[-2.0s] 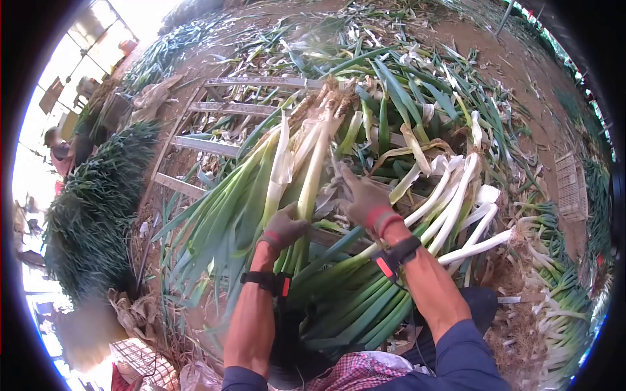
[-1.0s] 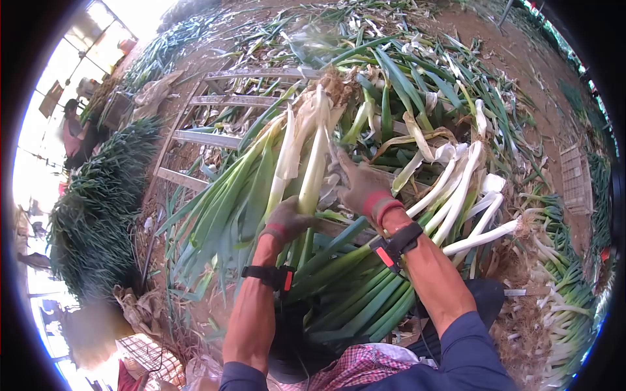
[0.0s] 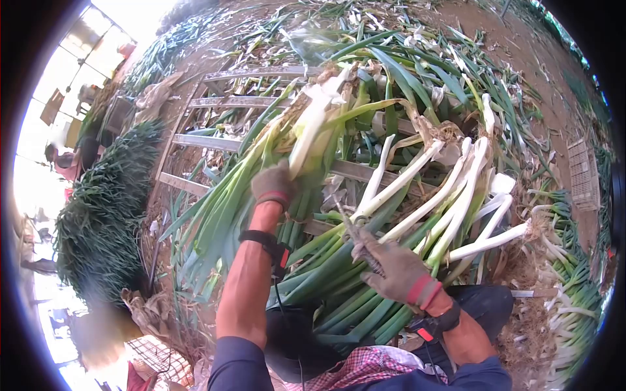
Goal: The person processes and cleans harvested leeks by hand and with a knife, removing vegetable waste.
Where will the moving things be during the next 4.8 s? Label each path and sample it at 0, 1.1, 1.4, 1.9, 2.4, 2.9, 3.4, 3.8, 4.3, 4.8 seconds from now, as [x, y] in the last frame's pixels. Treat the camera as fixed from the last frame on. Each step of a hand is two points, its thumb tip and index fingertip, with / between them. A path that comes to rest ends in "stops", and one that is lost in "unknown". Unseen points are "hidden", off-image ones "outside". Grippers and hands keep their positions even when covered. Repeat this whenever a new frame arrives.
knife-like metal tool with hose: [357, 238] [345, 227] [329, 214] [337, 203] [341, 200] [344, 174] [347, 198] [351, 193] [387, 245] [380, 202]
long leek: hidden [301, 186] [302, 177] [308, 169] [304, 197] [309, 205] [311, 208] [311, 211] [327, 208] [362, 212]
stripped leek leaf with white sheath: [301, 147] [294, 95] [319, 99] [319, 99] [319, 99] [319, 99] [319, 99] [319, 99] [319, 99] hidden
left hand: [304, 184]/[283, 168] [268, 104]/[281, 106] [296, 193]/[295, 189] [313, 184]/[291, 174] [312, 222]/[294, 210] [308, 218]/[302, 214] [313, 222]/[306, 219] [309, 222]/[305, 219] [327, 220]/[317, 214] [356, 236]/[346, 231]
right hand: [368, 273]/[368, 221] [351, 265]/[354, 215] [331, 244]/[337, 198] [342, 242]/[346, 196] [346, 232]/[350, 187] [346, 200]/[350, 158] [354, 232]/[353, 188] [358, 220]/[358, 179] [392, 283]/[394, 234] [387, 243]/[392, 192]

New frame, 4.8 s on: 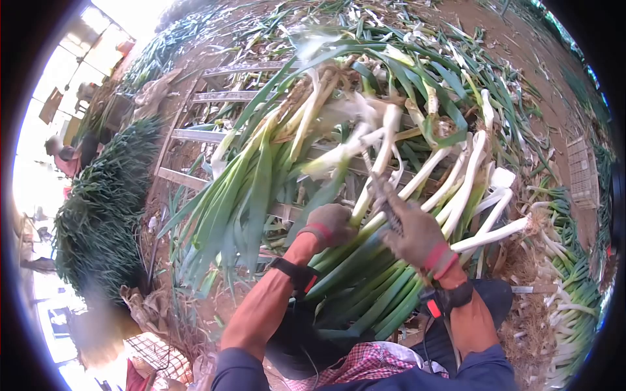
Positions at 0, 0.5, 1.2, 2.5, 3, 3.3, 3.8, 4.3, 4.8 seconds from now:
knife-like metal tool with hose: [379, 194] [362, 206] [393, 210] [413, 203] [360, 215] [333, 220] [312, 230] [329, 150] [327, 138]
leek with tan skin: hidden hidden hidden [293, 135] [295, 166] [297, 181] [292, 188] stops
peeled leek skins and leaves: [328, 161] [328, 161] [362, 138] [345, 48] hidden hidden hidden hidden hidden
left hand: [356, 228]/[346, 224] [317, 164]/[302, 149] [343, 180]/[316, 152] [279, 66]/[257, 63] [300, 191]/[280, 186] [297, 198]/[287, 194] [280, 194]/[278, 188] [294, 202]/[281, 194] [295, 206]/[283, 197]
right hand: [387, 235]/[392, 183] [371, 246]/[377, 196] [394, 249]/[403, 199] [410, 245]/[423, 196] [368, 258]/[371, 206] [339, 253]/[339, 205] [324, 266]/[321, 220] [331, 175]/[334, 136] [329, 167]/[334, 130]

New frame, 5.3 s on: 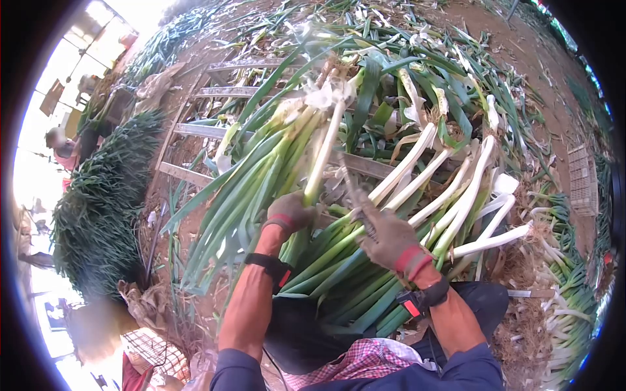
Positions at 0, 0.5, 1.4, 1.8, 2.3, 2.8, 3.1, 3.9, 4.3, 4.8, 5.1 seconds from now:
knife-like metal tool with hose: [355, 197] [402, 183] [315, 223] [333, 154] [342, 147] [343, 200] [404, 174] [334, 202] [334, 157] [334, 152] [364, 185]
leek with tan skin: [312, 191] [384, 214] [384, 214] hidden hidden hidden hidden hidden hidden hidden hidden
thick leafy leek: hidden [293, 151] [294, 177] [296, 180] [298, 181] [314, 196] [360, 204] [311, 185] stops
thin leek: hidden hidden hidden hidden hidden [293, 159] [293, 159] [301, 175] [298, 182] [298, 190] [292, 212]
left hand: [314, 212]/[304, 206] [318, 171]/[313, 158] [289, 198]/[281, 185] [291, 199]/[286, 191] [294, 200]/[293, 196] [309, 217]/[311, 212] [348, 223]/[350, 210] [301, 196]/[291, 190] [298, 203]/[292, 197] [298, 212]/[293, 204] [285, 232]/[284, 228]
right hand: [362, 240]/[366, 193] [400, 222]/[409, 174] [331, 267]/[328, 219] [335, 181]/[342, 143] [342, 173]/[347, 136] [354, 236]/[347, 188] [397, 201]/[407, 157] [342, 232]/[341, 185] [338, 185]/[341, 146] [338, 179]/[339, 141] [370, 221]/[370, 171]

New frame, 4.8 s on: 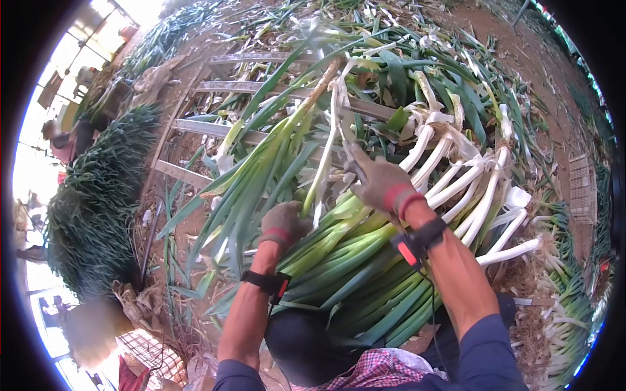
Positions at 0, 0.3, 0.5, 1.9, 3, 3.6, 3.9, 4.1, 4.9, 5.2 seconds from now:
knife-like metal tool with hose: [351, 158] [385, 198] [370, 222] [315, 142] [359, 180] [368, 186] [362, 202] [363, 223] [428, 269] [435, 288]
thin leek: [310, 198] [307, 224] [291, 196] [291, 196] hidden hidden hidden hidden hidden hidden
leek with brown outer skin: [291, 125] [291, 125] [287, 125] [282, 170] [302, 201] [315, 201] [317, 185] [320, 171] [380, 198] [389, 194]
left hand: [308, 221]/[303, 211] [296, 244]/[294, 238] [275, 163]/[266, 148] [287, 194]/[278, 186] [290, 226]/[280, 217] [298, 230]/[288, 225] [315, 210]/[300, 205] [314, 197]/[303, 187] [355, 211]/[346, 193] [366, 214]/[351, 194]
right hand: [356, 188]/[356, 146] [390, 235]/[392, 183] [378, 257]/[379, 202] [323, 161]/[325, 123] [351, 199]/[367, 161] [358, 204]/[374, 166] [354, 229]/[368, 184] [359, 254]/[368, 205] [407, 294]/[425, 244] [409, 318]/[430, 267]

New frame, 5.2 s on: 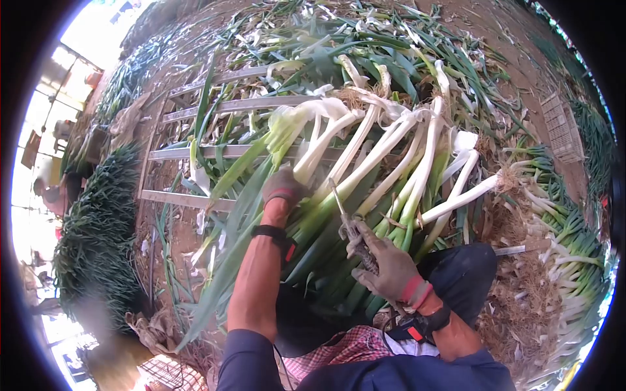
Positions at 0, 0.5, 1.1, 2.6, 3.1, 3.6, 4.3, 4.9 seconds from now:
knife-like metal tool with hose: [352, 232] [353, 290] [353, 290] hidden hidden hidden hidden hidden
bunch of peeled leeks: hidden [327, 160] [329, 155] [235, 336] outside outside outside outside
left hand: [310, 190]/[295, 177] [315, 189]/[304, 176] [313, 187]/[310, 175] [295, 325]/[193, 281] [259, 343]/[183, 325] outside outside outside/[315, 385]
right hand: [357, 274]/[363, 220] [372, 183]/[380, 185] [346, 145]/[364, 145] [195, 382]/[158, 331] unknown

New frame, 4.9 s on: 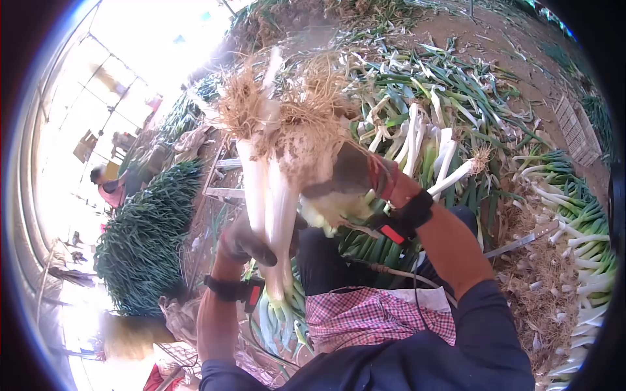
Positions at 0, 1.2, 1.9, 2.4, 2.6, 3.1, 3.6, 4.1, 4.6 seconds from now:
bunch of peeled leeks: [272, 210] [312, 219] [333, 230] [362, 227] [390, 203] hidden hidden [591, 277] hidden
left hand: [270, 266]/[298, 223] [311, 247]/[297, 229] [331, 250]/[313, 220] [344, 246]/[334, 215] [344, 231]/[344, 199] [548, 274]/[592, 227] [375, 207]/[380, 189] [381, 209]/[376, 205] [406, 180]/[388, 165]
right hand: [317, 159]/[315, 151] [346, 169]/[340, 156] [420, 108]/[426, 100] [358, 230]/[356, 223] [367, 217]/[366, 210] unknown

